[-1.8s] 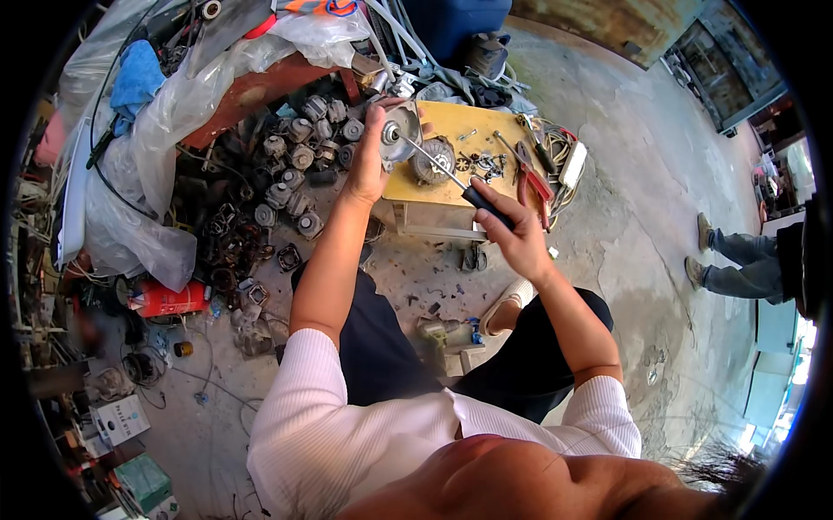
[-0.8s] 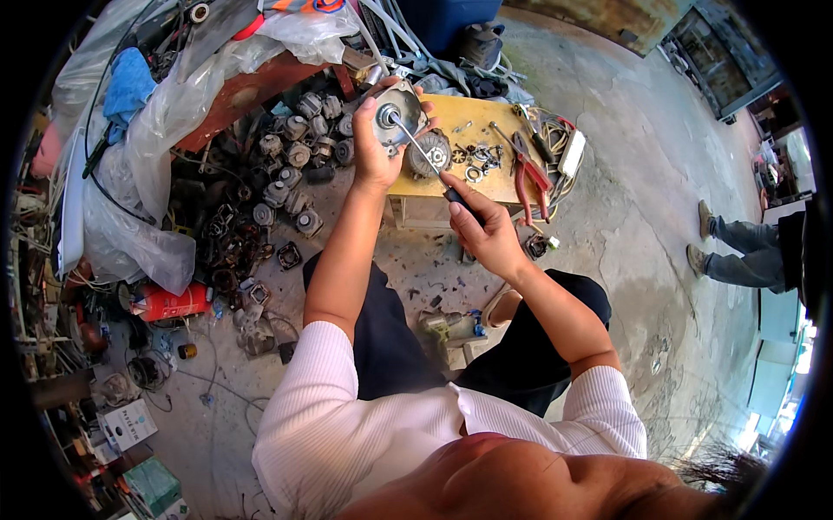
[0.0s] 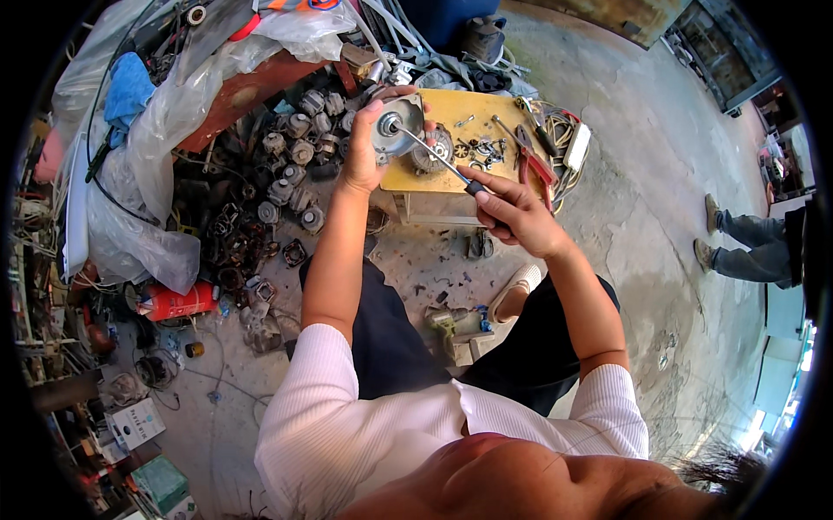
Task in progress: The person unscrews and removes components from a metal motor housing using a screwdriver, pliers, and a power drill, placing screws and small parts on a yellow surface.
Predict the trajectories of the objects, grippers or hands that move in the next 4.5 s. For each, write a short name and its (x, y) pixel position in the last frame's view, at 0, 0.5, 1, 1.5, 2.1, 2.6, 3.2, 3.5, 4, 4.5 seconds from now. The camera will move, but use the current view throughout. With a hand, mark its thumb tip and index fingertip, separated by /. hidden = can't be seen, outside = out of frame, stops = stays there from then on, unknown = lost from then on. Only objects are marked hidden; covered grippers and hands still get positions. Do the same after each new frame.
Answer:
silver metal motor end cover: (396, 126) (409, 123) (412, 124) (411, 121) (398, 119) (378, 109) (391, 114) (394, 115) (409, 122) (415, 120)
black-handled screwdriver: (467, 183) (456, 188) (454, 191) (451, 189) (442, 186) (449, 182) (456, 184) (462, 183) (468, 189) (461, 191)
left hand: (375, 100)/(413, 90) (390, 96)/(414, 86) (396, 98)/(424, 92) (393, 97)/(415, 91) (375, 100)/(397, 90) (345, 91)/(377, 73) (352, 92)/(395, 74) (367, 98)/(402, 78) (390, 106)/(417, 89) (388, 100)/(415, 84)
right hand: (481, 196)/(460, 171) (460, 202)/(449, 175) (459, 207)/(450, 178) (455, 205)/(450, 171) (446, 202)/(440, 169) (453, 198)/(442, 168) (464, 193)/(446, 169) (475, 185)/(453, 166) (478, 190)/(457, 171) (463, 203)/(457, 169)

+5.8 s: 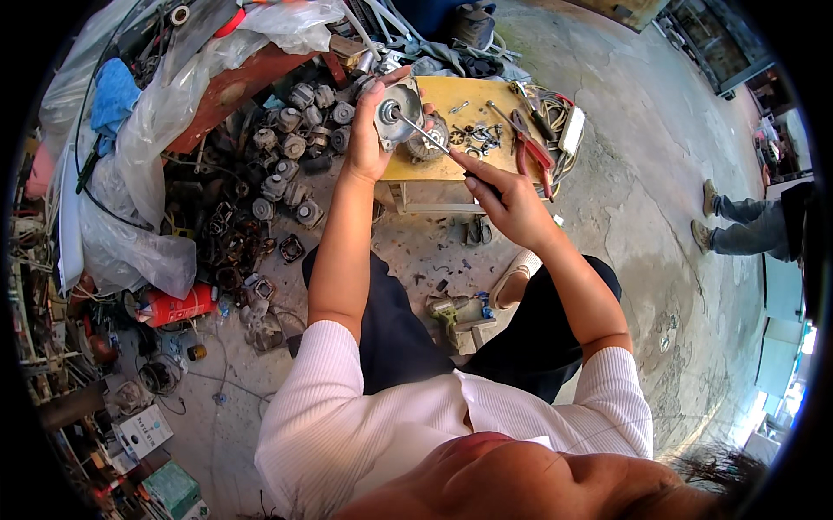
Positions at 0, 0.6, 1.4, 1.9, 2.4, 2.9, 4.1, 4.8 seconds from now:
silver metal motor end cover: (396, 113) (413, 121) (398, 121) (382, 120) (392, 122) (413, 126) (429, 118) (423, 131)
black-handled screwdriver: (465, 172) (463, 178) (452, 192) (458, 181) (461, 183) (461, 180) (481, 171) (487, 180)
left hand: (374, 84)/(409, 75) (395, 90)/(422, 85) (357, 100)/(402, 82) (339, 95)/(389, 76) (358, 96)/(406, 81) (395, 106)/(424, 92) (408, 89)/(433, 76) (402, 103)/(445, 90)
right hand: (472, 186)/(456, 154) (470, 196)/(456, 161) (469, 186)/(436, 173) (470, 184)/(447, 162) (469, 187)/(448, 164) (468, 191)/(447, 167) (477, 177)/(460, 143) (489, 185)/(464, 158)

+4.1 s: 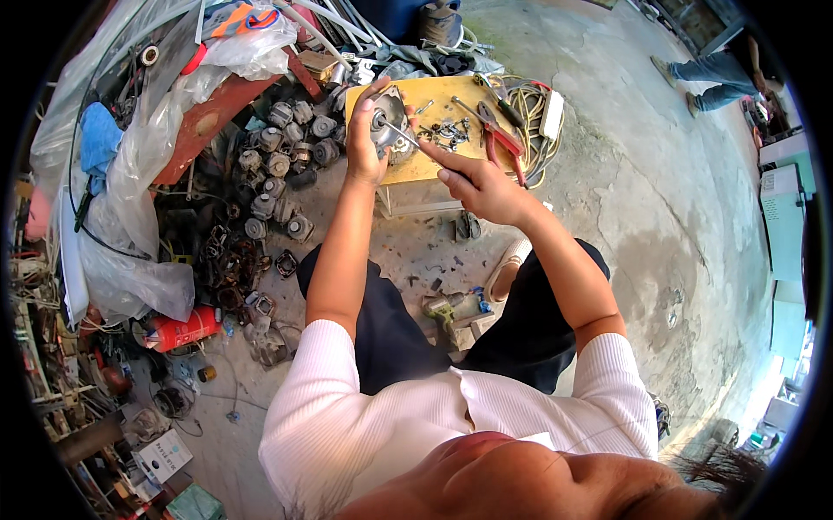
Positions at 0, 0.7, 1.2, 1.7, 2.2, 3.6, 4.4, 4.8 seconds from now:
silver metal motor end cover: (389, 122) (381, 136) (386, 135) (377, 132) (383, 134) (373, 132) (374, 125) (376, 115)
black-handled screwdriver: (445, 166) (450, 175) (460, 174) (449, 178) (446, 181) (415, 174) (419, 178) (422, 174)
left hand: (364, 98)/(389, 81) (354, 113)/(400, 93) (353, 103)/(399, 93) (347, 105)/(392, 86) (363, 107)/(399, 94) (357, 113)/(378, 91) (374, 115)/(379, 89) (382, 108)/(385, 83)
right hand: (441, 173)/(422, 143) (451, 179)/(426, 157) (462, 170)/(433, 152) (448, 175)/(422, 157) (446, 177)/(420, 160) (417, 190)/(404, 152) (418, 201)/(410, 159) (422, 195)/(414, 151)

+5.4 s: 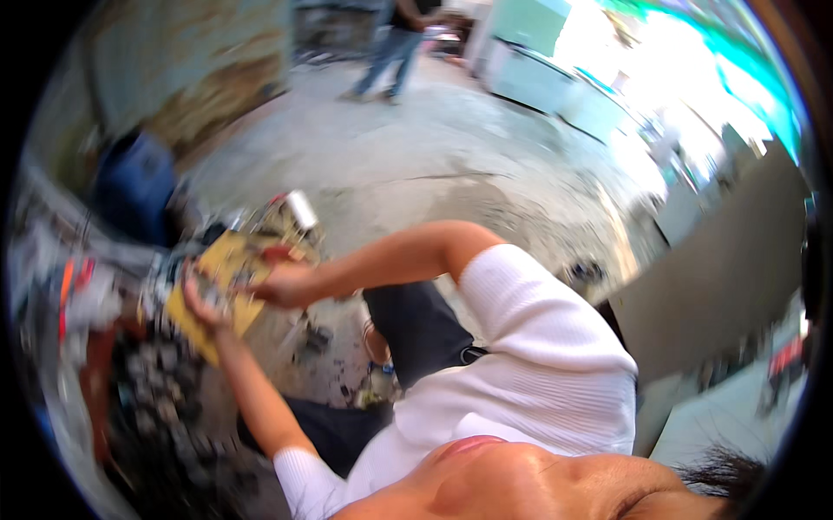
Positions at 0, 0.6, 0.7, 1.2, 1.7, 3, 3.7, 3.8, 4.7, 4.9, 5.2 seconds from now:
silver metal motor end cover: (208, 294) (195, 286) (188, 289) (195, 301) (201, 320) (212, 296) (223, 288) (224, 287) (196, 295) (191, 297) (188, 307)
black-handled screwdriver: (254, 291) (235, 283) (229, 280) (240, 285) (256, 303) (263, 284) (266, 291) (268, 291) (240, 292) (235, 294) (232, 290)
left hand: (186, 282)/(190, 259) (172, 283)/(171, 263) (162, 285)/(163, 265) (166, 288)/(179, 272) (167, 309)/(185, 284) (178, 283)/(199, 258) (197, 271)/(205, 254) (197, 272)/(204, 254) (175, 285)/(173, 268) (169, 290)/(168, 271) (163, 297)/(168, 278)
right hand: (266, 297)/(240, 291) (251, 293)/(218, 290) (241, 288)/(206, 290) (258, 290)/(229, 288) (280, 307)/(241, 295) (270, 285)/(261, 286) (267, 296)/(267, 307) (267, 297)/(268, 308) (247, 304)/(243, 291) (242, 305)/(239, 291) (239, 300)/(242, 283)

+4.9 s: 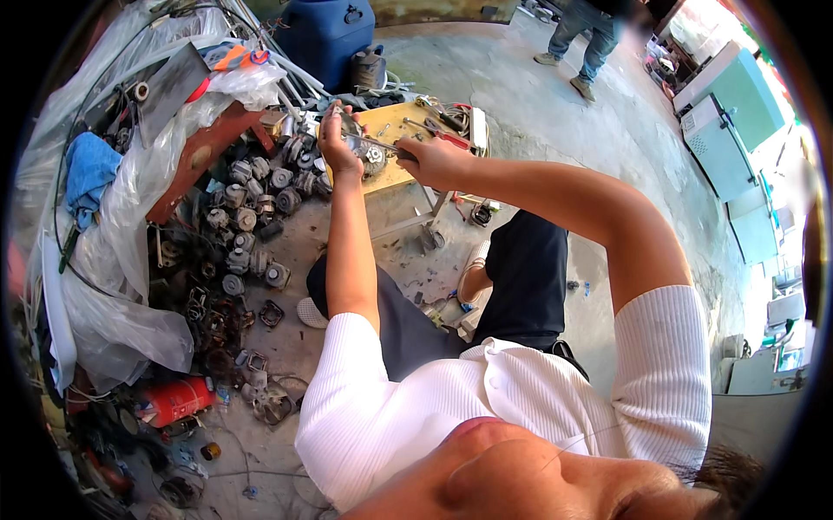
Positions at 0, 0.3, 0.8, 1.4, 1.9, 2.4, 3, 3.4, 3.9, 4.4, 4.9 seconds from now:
silver metal motor end cover: (349, 133) (341, 139) (340, 150) (368, 159) (374, 166) (367, 161) (373, 154) (372, 151) (381, 151) (376, 148) (348, 139)
black-handled screwdriver: (397, 151) (398, 146) (399, 171) (423, 191) (428, 200) (447, 191) (440, 182) (436, 190) (446, 195) (434, 191) (405, 154)
left hand: (333, 115)/(339, 101) (323, 117)/(337, 106) (324, 132)/(339, 116) (360, 147)/(376, 127) (367, 155)/(389, 138) (348, 133)/(381, 130) (347, 125)/(386, 117) (349, 128)/(384, 115) (363, 138)/(397, 116) (360, 124)/(386, 114) (332, 118)/(345, 106)
right hand: (400, 163)/(401, 152) (401, 157)/(410, 146) (391, 175)/(415, 188) (422, 191)/(443, 213) (427, 200)/(447, 221) (455, 185)/(443, 205) (448, 183)/(436, 201) (445, 186)/(421, 192) (447, 190)/(452, 214) (429, 191)/(446, 212) (395, 162)/(419, 175)

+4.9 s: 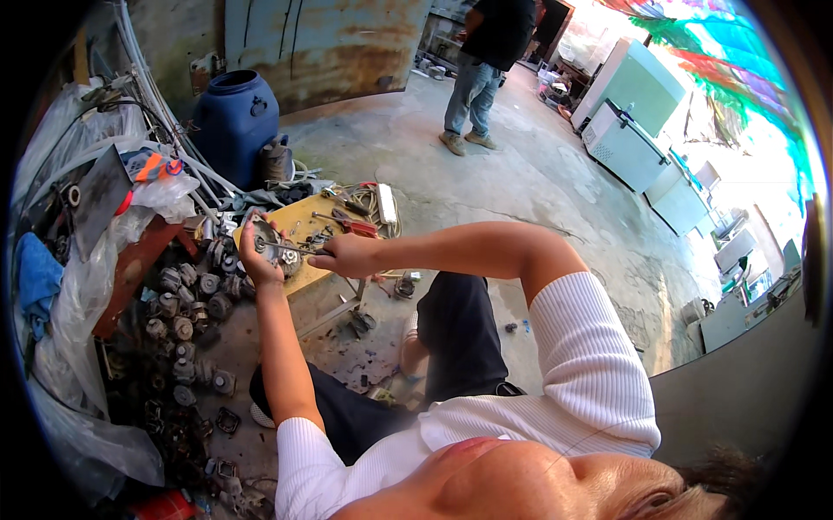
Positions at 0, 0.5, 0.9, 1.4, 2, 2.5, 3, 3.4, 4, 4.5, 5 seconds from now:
silver metal motor end cover: (263, 243) (266, 246) (264, 236) (265, 240) (291, 238) (285, 244) (290, 251) (279, 248) (261, 256) (271, 252) (276, 254)
black-handled screwdriver: (316, 252) (315, 233) (314, 226) (355, 217) (356, 207) (357, 233) (347, 234) (343, 238) (315, 219) (327, 224) (324, 235)
left hand: (245, 225)/(255, 210) (234, 230)/(251, 221) (238, 221)/(254, 216) (242, 219)/(259, 218) (267, 213)/(288, 216) (242, 221)/(291, 214) (260, 220)/(296, 222) (251, 227)/(280, 219) (214, 245)/(258, 222) (220, 242)/(273, 218) (243, 240)/(275, 225)
right hand: (308, 262)/(333, 269) (311, 244)/(323, 229) (314, 242)/(332, 227) (356, 234)/(370, 222) (365, 215)/(364, 202) (366, 239)/(360, 227) (356, 239)/(347, 228) (349, 243)/(345, 234) (327, 215)/(322, 209) (340, 211)/(334, 214) (336, 225)/(333, 222)

